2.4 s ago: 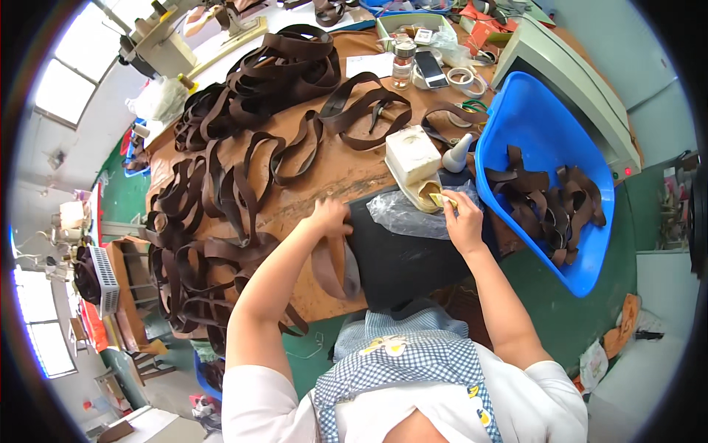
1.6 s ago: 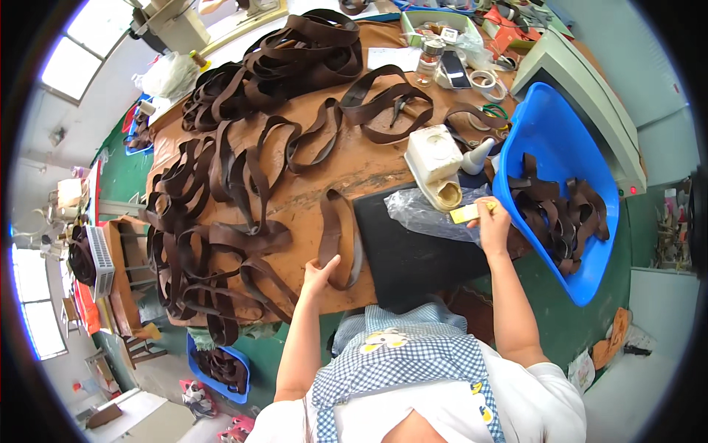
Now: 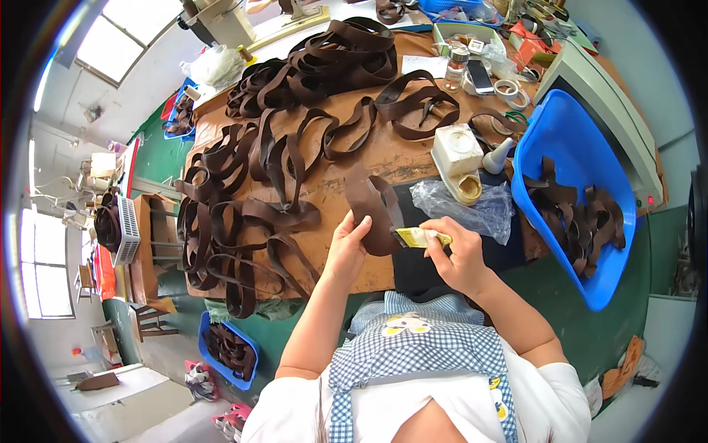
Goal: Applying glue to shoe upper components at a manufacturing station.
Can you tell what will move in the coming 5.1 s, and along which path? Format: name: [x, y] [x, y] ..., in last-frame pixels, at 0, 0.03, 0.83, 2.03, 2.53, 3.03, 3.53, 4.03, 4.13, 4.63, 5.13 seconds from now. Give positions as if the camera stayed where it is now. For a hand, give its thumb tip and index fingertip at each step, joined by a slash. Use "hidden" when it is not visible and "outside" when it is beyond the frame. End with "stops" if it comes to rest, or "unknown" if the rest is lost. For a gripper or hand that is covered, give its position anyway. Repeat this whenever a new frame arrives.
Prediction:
yellow glue brush: [418, 237] [419, 238] [402, 210] [484, 209] [421, 175] [408, 209] [425, 207] [423, 200] [419, 203] [394, 220] [394, 224]
brown leather loop strip: [373, 210] [373, 212] [369, 213] [359, 215] [365, 207] [363, 210] [364, 217] [375, 219] [371, 220] [362, 220] [358, 220]
left hand: [367, 217]/[372, 204] [366, 217]/[372, 205] [368, 221]/[373, 210] [356, 217]/[356, 200] [361, 205]/[365, 192] [354, 198]/[359, 185] [359, 213]/[359, 199] [375, 221]/[374, 206] [372, 217]/[370, 204] [350, 199]/[347, 191] [349, 198]/[347, 190]
right hand: [432, 234]/[426, 228] [431, 237]/[427, 230] [416, 221]/[406, 209] [493, 197]/[490, 197] [439, 168]/[429, 164] [423, 209]/[417, 200] [439, 207]/[433, 200] [441, 197]/[433, 190] [436, 200]/[428, 193] [411, 220]/[403, 210] [407, 230]/[399, 220]

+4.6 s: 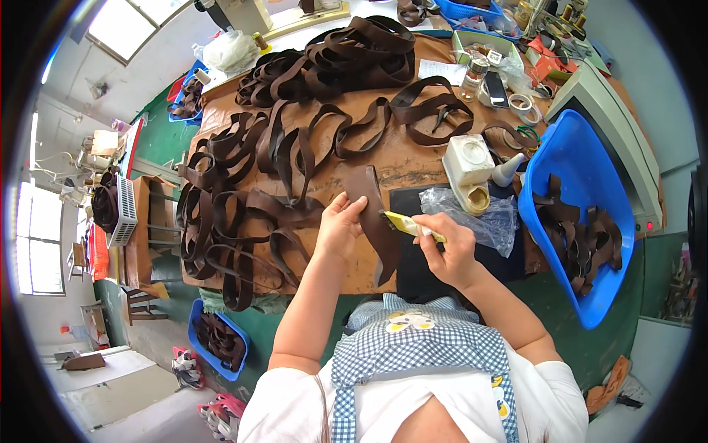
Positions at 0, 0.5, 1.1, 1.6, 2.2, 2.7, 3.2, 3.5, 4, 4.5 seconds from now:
yellow glue brush: [409, 226] [410, 230] [397, 207] [481, 234] [486, 259] [506, 294] [507, 280] [495, 233] [485, 195] [488, 197]
brown leather loop strip: [374, 221] [369, 221] [369, 216] [346, 107] [367, 125] stops
brown leather loop strip: hidden hidden hidden [558, 210] [558, 210] [554, 208] [586, 160] [421, 212] [348, 251] [340, 252]
left hand: [364, 200]/[361, 192] [362, 199]/[360, 190] [368, 201]/[365, 193] [346, 119]/[337, 111] [383, 132]/[389, 130] [540, 208]/[540, 198] [553, 171]/[554, 158] [377, 222]/[389, 216] [392, 230]/[373, 237] [393, 246]/[374, 244]
right hand: [426, 227]/[419, 217] [422, 237]/[416, 227] [412, 220]/[403, 207] [492, 238]/[489, 230] [491, 267]/[493, 258] [506, 301]/[510, 294] [511, 286]/[514, 278] [502, 237]/[501, 230] [491, 195]/[491, 190] [489, 198]/[489, 193]

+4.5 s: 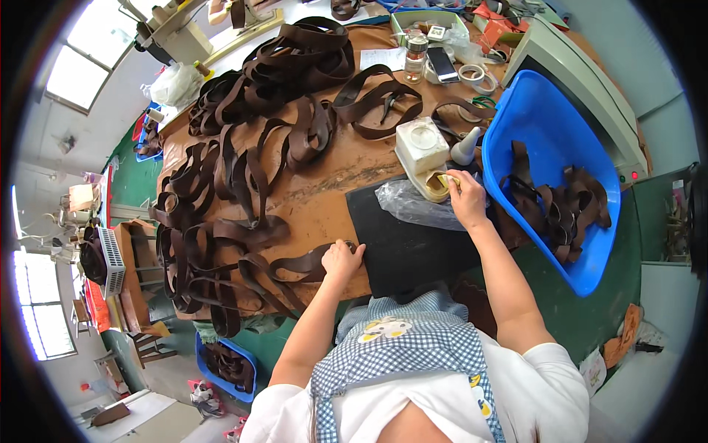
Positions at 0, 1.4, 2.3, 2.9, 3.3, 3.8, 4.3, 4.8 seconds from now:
yellow glue brush: [447, 181] [375, 210] [375, 244] [390, 213] [371, 207] [384, 246] [389, 226] [364, 221]
brown leather loop strip: [310, 264] [324, 206] [329, 216] [333, 210] [335, 223] [340, 235] [340, 237] [336, 244]
left hand: [362, 247]/[343, 248] [346, 245]/[337, 227] [330, 231]/[328, 219] [336, 232]/[330, 210] [336, 225]/[335, 209] [319, 218]/[322, 210] [333, 232]/[334, 218] [330, 232]/[331, 221]
right hand: [447, 181]/[447, 175] [388, 203]/[382, 198] [388, 243]/[383, 234] [408, 211]/[400, 203] [387, 205]/[380, 196] [398, 248]/[392, 238] [404, 221]/[398, 215] [377, 216]/[372, 209]

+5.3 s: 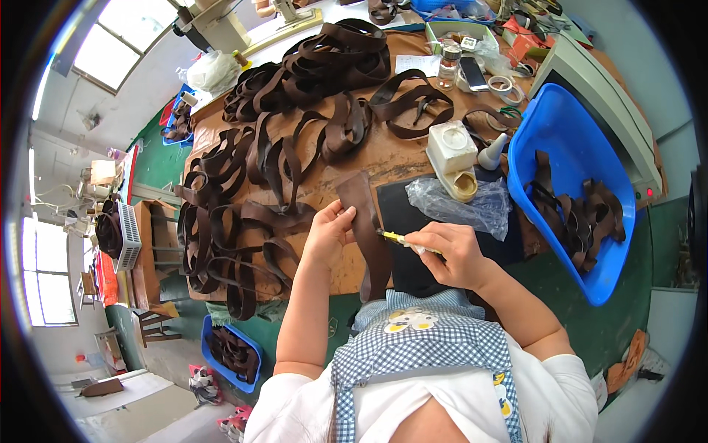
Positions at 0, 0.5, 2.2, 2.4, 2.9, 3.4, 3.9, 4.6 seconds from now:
yellow glue brush: [403, 239] [475, 225] [470, 258] [468, 253] [494, 270] [503, 278] [496, 275] [484, 238]
brown leather loop strip: [367, 233] [402, 113] [302, 137] [311, 134] stops
bunch of brown leather strips: [556, 212] [556, 212] [556, 212] [556, 212] [556, 212] [549, 212] [573, 183] [389, 187]
left hand: [355, 207]/[356, 207] [362, 137]/[366, 125] [304, 145]/[297, 141] [307, 150]/[312, 145] [542, 203]/[555, 194] [529, 227]/[549, 208] [569, 160]/[566, 152] [360, 196]/[360, 180]
right hand: [421, 248]/[411, 239] [489, 227]/[485, 221] [481, 255]/[477, 251] [481, 255]/[478, 248] [499, 272]/[499, 266] [508, 281]/[509, 276] [502, 276]/[502, 271] [495, 234]/[491, 231]

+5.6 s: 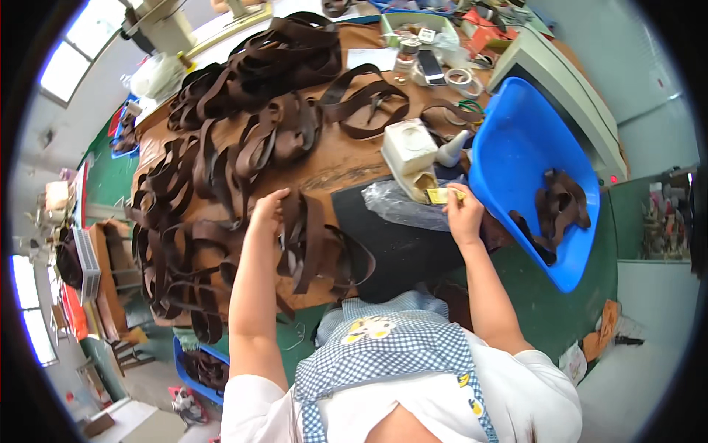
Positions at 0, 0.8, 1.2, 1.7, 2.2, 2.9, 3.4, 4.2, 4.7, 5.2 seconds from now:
yellow glue brush: [441, 195] [458, 190] [447, 184] [454, 201] [426, 194] [387, 200] [411, 239] [410, 194] [395, 227] [448, 191]
bunch of brown leather strips: [321, 246] [333, 276] stops
brown leather loop strip: hidden [319, 210] [322, 228] [343, 221] [345, 209] [341, 193] [353, 203] [346, 204] [343, 211] [346, 217]
left hand: [291, 187]/[291, 196] [302, 193]/[303, 191] [324, 214]/[323, 212] [337, 221]/[335, 212] [348, 224]/[343, 198] [352, 213]/[348, 188] [325, 191]/[333, 181] [341, 203]/[339, 177] [328, 196]/[328, 178] [340, 213]/[345, 198]
right hand: [453, 192]/[452, 189] [465, 189]/[464, 184] [454, 183]/[453, 178] [457, 195]/[457, 191] [445, 187]/[437, 183] [402, 197]/[397, 189] [426, 243]/[422, 233] [428, 193]/[421, 183] [415, 226]/[408, 219] [455, 188]/[454, 185]

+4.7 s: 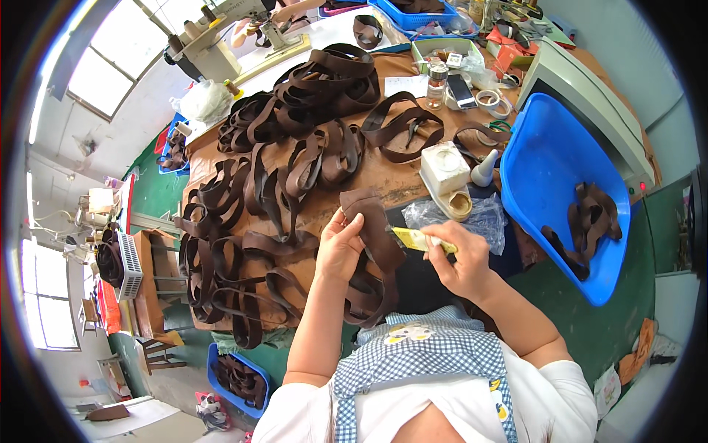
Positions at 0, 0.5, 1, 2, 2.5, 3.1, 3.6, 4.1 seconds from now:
yellow glue brush: [418, 239] [473, 208] [478, 220] [386, 174] [382, 188] [386, 234] [442, 217] [449, 222]
brown leather loop strip: [374, 229] [377, 235] [362, 218] [337, 205] [337, 207] [343, 224] [270, 212] [226, 239]
left hand: [360, 216]/[359, 200] [372, 232]/[376, 218] [363, 242]/[360, 217] [357, 227]/[348, 212] [357, 228]/[348, 220] [338, 224]/[332, 208] [278, 227]/[266, 212] [246, 238]/[235, 235]
right hand: [435, 238]/[429, 231] [479, 205]/[478, 201] [485, 208]/[483, 210] [399, 163]/[392, 161] [391, 174]/[387, 173] [409, 239]/[397, 233] [455, 209]/[447, 207] [460, 214]/[455, 212]

